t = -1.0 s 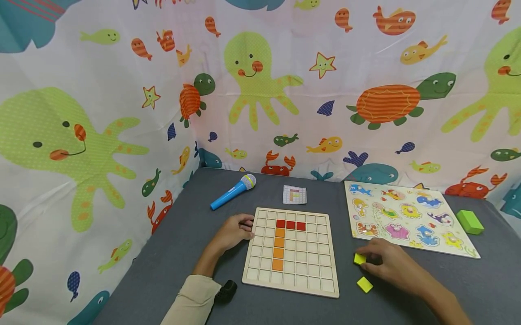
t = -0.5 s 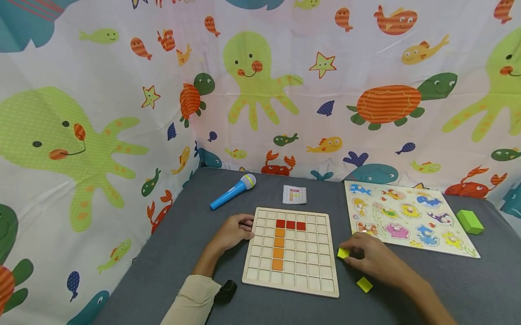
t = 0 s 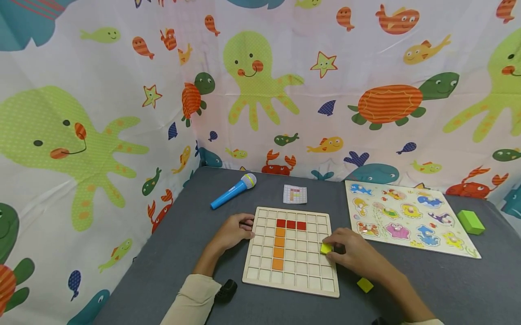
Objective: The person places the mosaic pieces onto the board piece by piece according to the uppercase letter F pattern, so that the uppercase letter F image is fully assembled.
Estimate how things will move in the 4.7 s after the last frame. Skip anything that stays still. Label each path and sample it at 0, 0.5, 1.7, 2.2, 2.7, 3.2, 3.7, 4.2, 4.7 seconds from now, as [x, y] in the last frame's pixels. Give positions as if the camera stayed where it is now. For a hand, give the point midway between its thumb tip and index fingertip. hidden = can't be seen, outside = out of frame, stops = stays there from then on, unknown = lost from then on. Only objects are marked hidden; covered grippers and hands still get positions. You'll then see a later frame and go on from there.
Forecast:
yellow square mosaic tile: [326, 248] [313, 246] [290, 243] stops
right hand: [324, 248] [312, 246] [291, 241] [292, 242] [303, 244] [314, 247] [329, 254] [345, 264] [357, 274]

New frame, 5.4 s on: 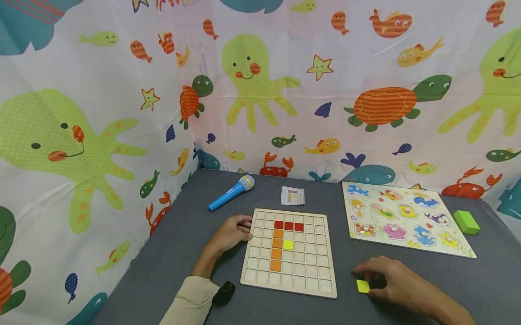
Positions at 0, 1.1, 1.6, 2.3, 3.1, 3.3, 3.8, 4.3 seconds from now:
yellow square mosaic tile: [363, 286] [339, 264] [327, 259] [313, 251] [302, 246] stops
right hand: [360, 282] [337, 265] [326, 258] [313, 251] [305, 245] [303, 244] [302, 244] [313, 249]

